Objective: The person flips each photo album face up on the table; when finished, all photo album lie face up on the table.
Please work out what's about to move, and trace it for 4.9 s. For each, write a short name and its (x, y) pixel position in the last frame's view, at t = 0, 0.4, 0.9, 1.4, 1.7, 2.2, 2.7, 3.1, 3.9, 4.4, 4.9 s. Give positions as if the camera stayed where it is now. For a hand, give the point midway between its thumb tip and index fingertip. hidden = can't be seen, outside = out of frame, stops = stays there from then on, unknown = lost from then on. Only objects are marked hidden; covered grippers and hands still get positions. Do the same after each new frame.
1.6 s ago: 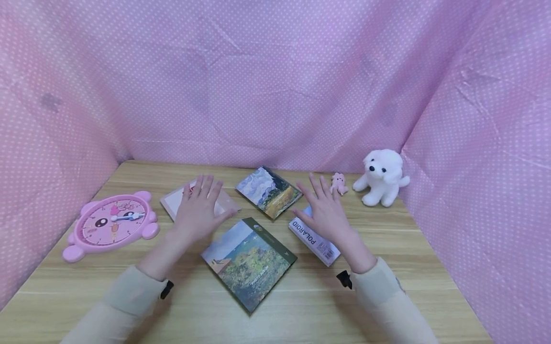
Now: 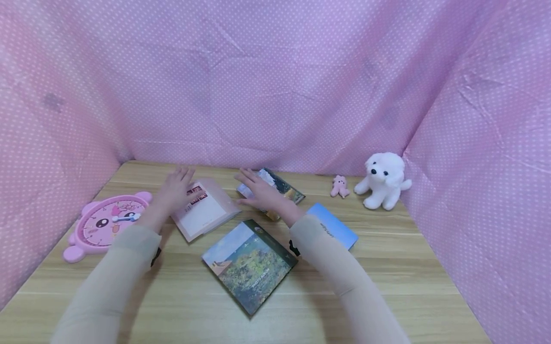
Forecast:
pale pink photo album with red characters: (201, 208) (201, 208) (201, 208) (202, 208) (202, 204) (207, 198) (213, 193) (216, 190) (216, 185) (214, 186) (209, 191)
left hand: (194, 180) (196, 185) (196, 187) (196, 186) (196, 181) (198, 175) (196, 172) (194, 168) (193, 165) (191, 167) (185, 172)
right hand: (232, 190) (227, 203) (226, 208) (225, 205) (226, 200) (227, 189) (227, 186) (226, 185) (226, 183) (223, 191) (224, 203)

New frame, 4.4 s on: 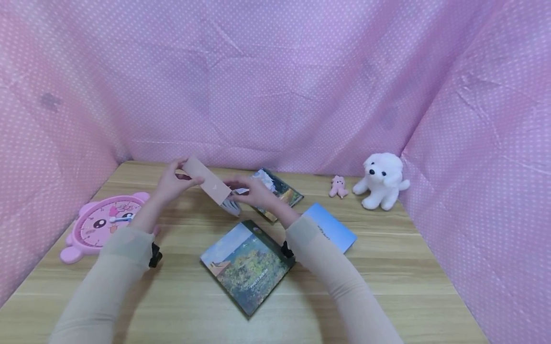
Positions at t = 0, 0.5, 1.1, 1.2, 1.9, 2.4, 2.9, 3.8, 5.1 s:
pale pink photo album with red characters: (213, 186) (207, 192) (210, 201) (210, 201) (208, 206) stops
left hand: (189, 167) (183, 172) (180, 184) (180, 185) (179, 197) (177, 202) (180, 200) (228, 177) (254, 184)
right hand: (222, 191) (222, 204) (226, 209) (226, 209) (228, 214) (227, 216) (232, 208) (275, 186) (292, 193)

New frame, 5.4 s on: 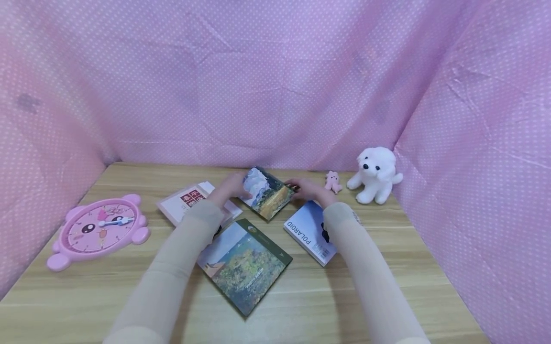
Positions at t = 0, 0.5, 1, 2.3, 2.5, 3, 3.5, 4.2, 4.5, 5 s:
wheat field and cypress painting album: (264, 193) (265, 194) (266, 193) (270, 185) (272, 183) (272, 178) (270, 179) (264, 181) (263, 183) (262, 188)
left hand: (247, 183) (248, 182) (249, 176) (250, 166) (250, 164) (249, 161) (247, 161) (241, 165) (239, 166) (237, 176)
right hand: (285, 191) (288, 191) (289, 189) (289, 182) (289, 181) (286, 182) (284, 181) (279, 187) (277, 189) (274, 197)

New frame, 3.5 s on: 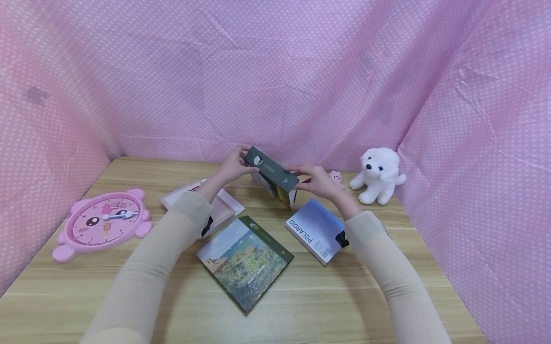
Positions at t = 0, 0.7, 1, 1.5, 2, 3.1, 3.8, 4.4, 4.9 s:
wheat field and cypress painting album: (273, 177) (267, 179) (266, 181) (265, 186) (262, 188) (264, 192) stops
left hand: (251, 159) (244, 162) (242, 163) (241, 173) (239, 181) (235, 193) (239, 203) (240, 223) (240, 232)
right hand: (287, 179) (282, 185) (280, 187) (277, 195) (275, 202) (271, 209) (278, 219) (273, 249) (272, 259)

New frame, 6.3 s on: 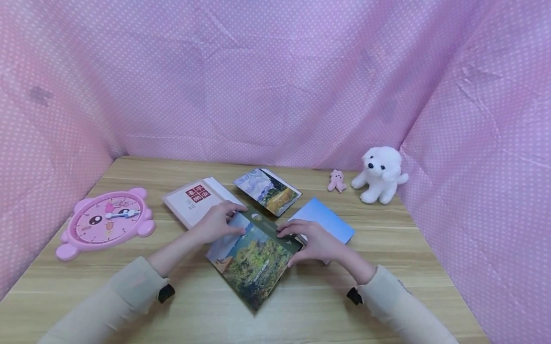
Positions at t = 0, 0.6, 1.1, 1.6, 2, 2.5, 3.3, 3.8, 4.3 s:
green garden painting album: (254, 260) (260, 249) (266, 238) (272, 230) (274, 227) (272, 228) (259, 235) (258, 244) (260, 251)
left hand: (243, 222) (244, 214) (244, 208) (248, 203) (249, 199) (247, 203) (235, 214) (231, 222) (230, 235)
right hand: (280, 254) (283, 245) (285, 241) (287, 240) (289, 240) (286, 236) (277, 253) (275, 260) (276, 264)

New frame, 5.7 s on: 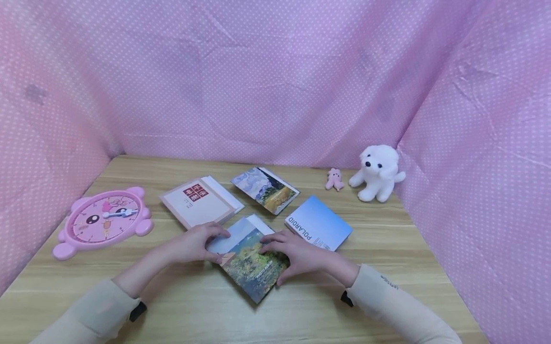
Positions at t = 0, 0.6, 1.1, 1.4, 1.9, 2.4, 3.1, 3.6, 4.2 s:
left hand: (223, 251) (231, 228) (260, 204) (277, 201) (299, 201) (305, 206) (306, 210) (305, 207) (307, 202)
right hand: (265, 271) (282, 251) (313, 225) (327, 216) (343, 212) (347, 221) (344, 228) (345, 228) (348, 224)

